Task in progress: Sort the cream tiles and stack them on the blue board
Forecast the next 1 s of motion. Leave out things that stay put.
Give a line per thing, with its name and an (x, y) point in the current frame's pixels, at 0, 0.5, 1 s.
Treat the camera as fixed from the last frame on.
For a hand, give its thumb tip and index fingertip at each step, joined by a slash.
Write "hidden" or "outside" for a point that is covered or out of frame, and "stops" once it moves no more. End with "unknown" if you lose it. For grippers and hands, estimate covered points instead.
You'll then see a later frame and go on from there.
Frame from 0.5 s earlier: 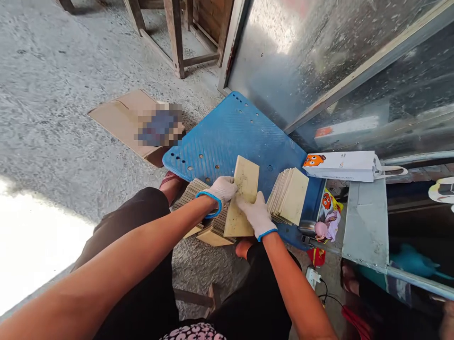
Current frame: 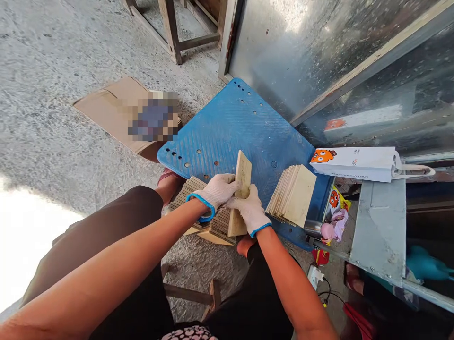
cream rectangular tile: (240, 192) (265, 178) (259, 176)
left hand: (239, 185)/(240, 187) (232, 224)/(237, 219) (227, 252)/(231, 250)
right hand: (228, 199)/(243, 189) (251, 175)/(274, 176) (245, 176)/(270, 177)

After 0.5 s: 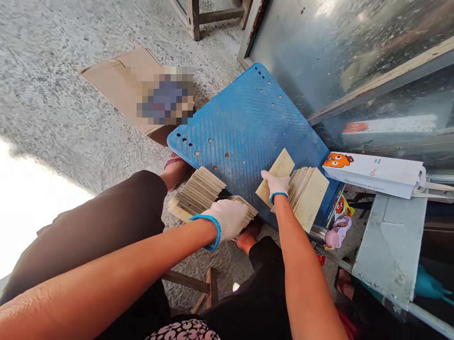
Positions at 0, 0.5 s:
left hand: (240, 224)/(244, 219) (231, 251)/(235, 250)

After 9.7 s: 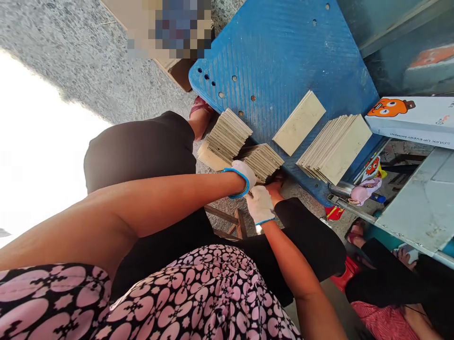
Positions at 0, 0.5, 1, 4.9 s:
cream tile with dark speckles: hidden (253, 187) (292, 171) (319, 132)
right hand: (247, 193)/(249, 195) (265, 192)/(261, 192) (336, 167)/(329, 164) unknown

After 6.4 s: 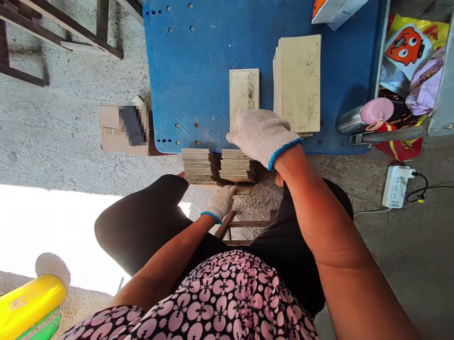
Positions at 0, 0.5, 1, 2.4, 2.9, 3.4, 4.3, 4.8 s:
cream rectangular tile: (240, 190) (231, 191) (172, 172) (215, 100) (240, 99) (242, 98) stops
left hand: (230, 199)/(236, 191) (216, 193)/(213, 196) (160, 171)/(160, 167) (203, 96)/(207, 98) (229, 96)/(232, 100) (233, 103)/(234, 106) (238, 186)/(230, 167) (235, 198)/(231, 176)
right hand: (229, 135)/(242, 131) (235, 165)/(239, 158) unknown

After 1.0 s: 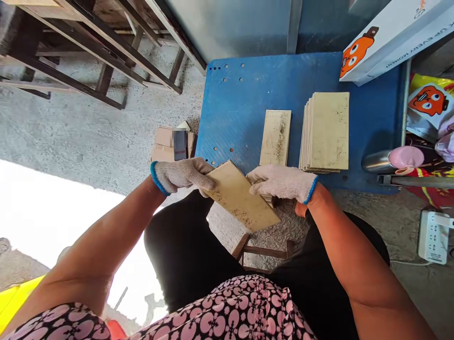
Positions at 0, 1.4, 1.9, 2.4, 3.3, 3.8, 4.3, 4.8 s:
cream rectangular tile: (241, 195) (260, 136) (275, 134) (277, 133) (284, 136) stops
left hand: (213, 190)/(213, 186) (248, 131)/(249, 132) (264, 129)/(265, 132) (266, 135)/(267, 138) (263, 209)/(258, 190) (257, 220)/(256, 198) (253, 222)/(256, 217) (249, 213)/(251, 213)

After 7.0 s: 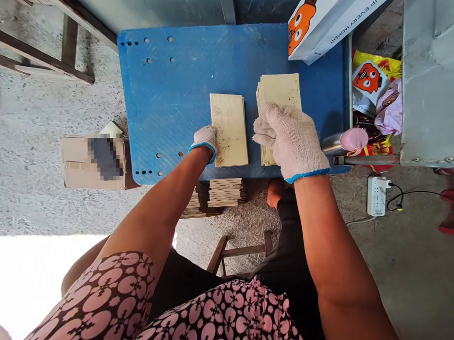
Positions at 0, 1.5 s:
left hand: (219, 129)/(216, 126) (246, 137)/(215, 123)

